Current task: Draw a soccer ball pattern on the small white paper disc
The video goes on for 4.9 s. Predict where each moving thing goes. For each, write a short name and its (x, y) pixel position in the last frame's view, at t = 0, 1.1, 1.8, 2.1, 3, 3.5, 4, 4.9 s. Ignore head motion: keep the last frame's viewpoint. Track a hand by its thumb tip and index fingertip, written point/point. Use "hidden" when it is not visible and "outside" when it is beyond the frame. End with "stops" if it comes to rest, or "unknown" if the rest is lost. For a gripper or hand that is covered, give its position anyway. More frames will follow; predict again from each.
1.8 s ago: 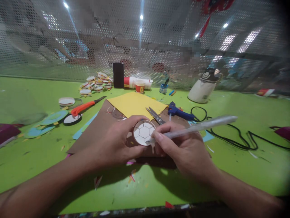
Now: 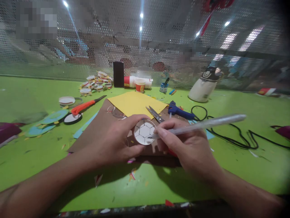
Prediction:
white paper disc with soccer ball pattern: (145, 131) (144, 131) (143, 131) (144, 131) (143, 127) (142, 127) (138, 123) (137, 122)
silver pen: (198, 126) (196, 130) (193, 130) (215, 130) (181, 129) (178, 128) (182, 123) (170, 91)
left hand: (145, 144)/(151, 126) (145, 143)/(149, 124) (146, 143)/(148, 124) (144, 142)/(148, 123) (147, 140)/(147, 118) (145, 139)/(143, 118) (143, 134)/(137, 115) (141, 133)/(137, 116)
right hand: (155, 131)/(157, 140) (151, 136)/(151, 141) (151, 137)/(151, 143) (168, 113)/(163, 113) (152, 122)/(149, 129) (150, 122)/(150, 129) (163, 116)/(160, 111) (168, 95)/(170, 92)

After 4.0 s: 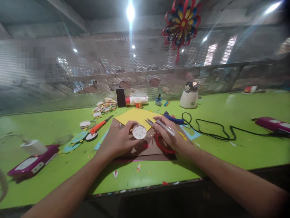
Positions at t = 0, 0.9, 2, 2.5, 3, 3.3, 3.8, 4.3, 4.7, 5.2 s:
white paper disc with soccer ball pattern: (139, 132) (138, 131) (134, 127) (134, 120) (138, 125) (141, 128) stops
silver pen: (164, 127) (159, 106) (154, 114) stops
left hand: (143, 139)/(138, 126) (142, 139)/(138, 127) (137, 134)/(132, 123) (135, 127)/(135, 115) unknown
right hand: (153, 124)/(153, 122) (159, 109)/(160, 106) (157, 120)/(158, 116) (155, 120)/(156, 116) (150, 123)/(150, 119) (145, 130)/(144, 126) stops

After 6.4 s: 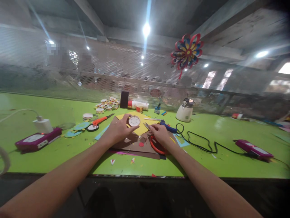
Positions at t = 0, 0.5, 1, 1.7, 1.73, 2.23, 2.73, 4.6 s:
white paper disc with soccer ball pattern: (134, 121) (133, 121) (135, 127) (131, 122) (131, 122) (127, 119) (140, 129) (130, 121)
small blue paint jar: (157, 110) (157, 110) (157, 110) (157, 110) (157, 110) (157, 110) (157, 110) (152, 106)
left hand: (137, 127)/(132, 117) (136, 125)/(131, 118) (139, 131)/(130, 127) (133, 125)/(129, 119) (133, 125)/(128, 119) (131, 121)/(126, 118) (140, 134)/(141, 127) (134, 125)/(131, 118)
right hand: (147, 127)/(147, 124) (148, 127)/(148, 124) (149, 127)/(149, 124) (151, 126)/(152, 123) (151, 126)/(152, 123) (148, 128)/(148, 125) (144, 124)/(146, 134) (153, 103)/(154, 102)

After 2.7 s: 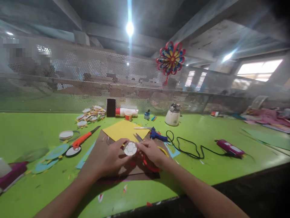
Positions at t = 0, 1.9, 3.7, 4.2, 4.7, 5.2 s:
white paper disc with soccer ball pattern: (130, 148) (119, 139) (127, 145) (126, 145) (126, 144) (124, 147)
small blue paint jar: (147, 116) (141, 114) (135, 142) stops
black and blue paintbrush: (149, 111) (147, 111) (143, 133) (144, 132) (142, 135) (142, 137)
left hand: (131, 155)/(131, 145) (124, 143)/(119, 134) (130, 151)/(128, 137) (130, 151)/(126, 139) (131, 151)/(125, 140) (129, 152)/(125, 144)
right hand: (135, 143)/(137, 153) (142, 111)/(143, 110) (140, 133)/(140, 133) (146, 127)/(148, 133) (140, 135)/(139, 135) (148, 126)/(147, 129)

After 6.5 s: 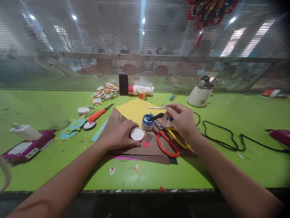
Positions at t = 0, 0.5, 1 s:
left hand: (142, 144)/(139, 130) (140, 143)/(139, 130) (135, 142)/(135, 130)
right hand: (167, 109)/(165, 107) (166, 109)/(164, 109) (166, 109)/(169, 118)

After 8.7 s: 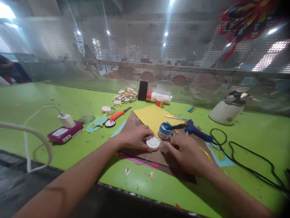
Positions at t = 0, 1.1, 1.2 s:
black and blue paintbrush: (177, 127) (179, 119) (181, 119)
left hand: (154, 152)/(155, 140) (154, 148)/(153, 135) (153, 145)/(153, 133)
right hand: (167, 144)/(173, 154) (176, 115)/(176, 119) (178, 115)/(178, 119)

